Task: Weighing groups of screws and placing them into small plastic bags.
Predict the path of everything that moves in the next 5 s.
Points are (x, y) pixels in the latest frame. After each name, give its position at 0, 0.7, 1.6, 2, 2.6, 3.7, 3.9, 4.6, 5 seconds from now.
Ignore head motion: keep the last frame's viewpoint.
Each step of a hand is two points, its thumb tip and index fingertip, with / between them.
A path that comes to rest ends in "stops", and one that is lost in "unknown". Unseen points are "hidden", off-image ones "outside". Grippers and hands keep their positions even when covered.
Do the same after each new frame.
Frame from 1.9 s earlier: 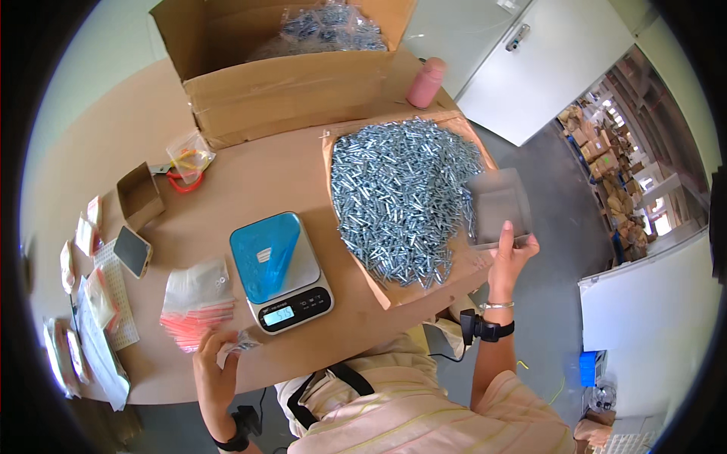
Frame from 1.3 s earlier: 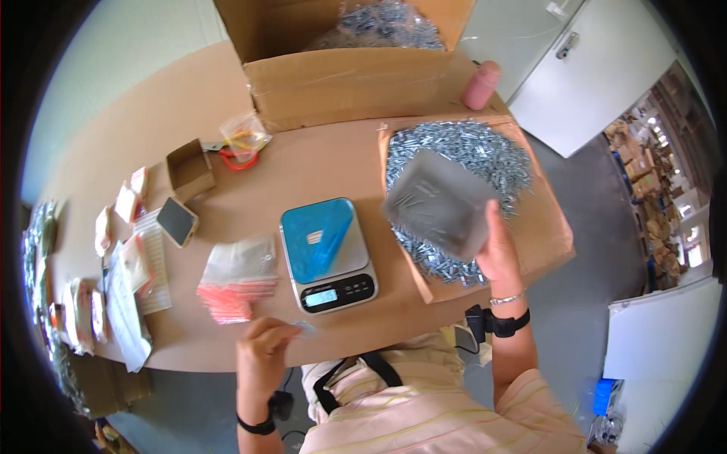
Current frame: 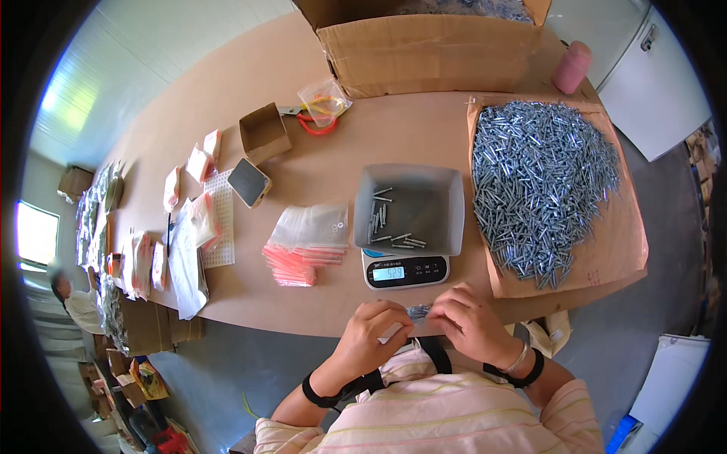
translucent gray plastic tray: (409, 210) (409, 210) (409, 210) (409, 210) (409, 210) (409, 210) (409, 210) (428, 199) (391, 233)
small clear zip bag of screws: (418, 318) (463, 288) hidden hidden hidden hidden hidden hidden hidden
small clear zip bag: hidden hidden hidden (309, 267) (317, 279) (338, 296) (335, 291) (347, 292) (363, 278)
pinch of silver screws: hidden hidden (546, 178) (526, 162) (444, 180) hidden hidden hidden hidden
left hand: (405, 329)/(407, 322) (377, 305)/(378, 278) (328, 271)/(333, 260) (303, 271)/(312, 248) (321, 287)/(312, 287) (356, 299)/(340, 279) (354, 290)/(323, 266) (363, 290)/(348, 290) (373, 276)/(361, 272)
right hand: (434, 324)/(435, 317) (482, 253)/(483, 251) (538, 195)/(544, 178) (528, 165)/(528, 150) (456, 179)/(446, 169) (501, 157)/(477, 159) (491, 155)/(468, 155) (455, 206)/(448, 201) (410, 226)/(420, 152)

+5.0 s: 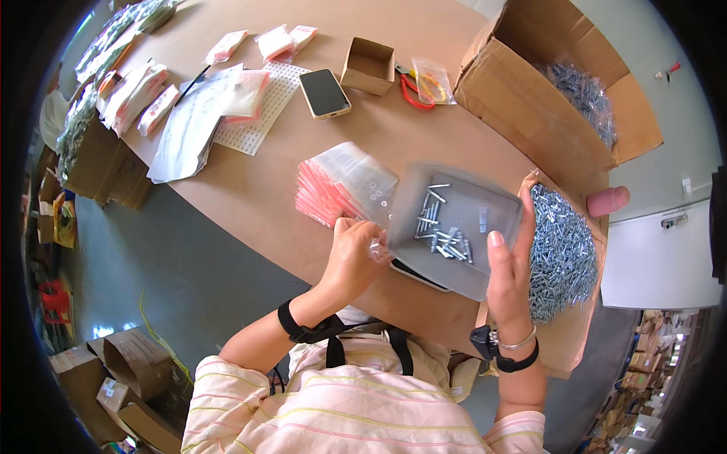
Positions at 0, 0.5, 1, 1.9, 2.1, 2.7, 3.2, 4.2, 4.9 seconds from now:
translucent gray plastic tray: (454, 229) (411, 226) (403, 238) (575, 313) (577, 320) (474, 221) (471, 214) stops
small clear zip bag: (378, 250) (391, 244) (383, 244) (340, 251) (344, 250) (388, 294) (409, 313) (410, 309) hidden
left hand: (387, 253)/(381, 243) (397, 253)/(384, 234) (401, 256)/(386, 236) (325, 266)/(336, 228) (330, 260)/(345, 225) (367, 295)/(387, 294) (398, 312)/(404, 302) (400, 324)/(405, 319) (363, 235)/(388, 219)
right hand: (495, 235)/(523, 188) (411, 290)/(479, 202) (411, 327)/(467, 260) (552, 316)/(578, 332) (568, 329)/(580, 343) (518, 238)/(501, 227) (413, 328)/(423, 312) (413, 328)/(418, 317) (630, 191)/(635, 188)

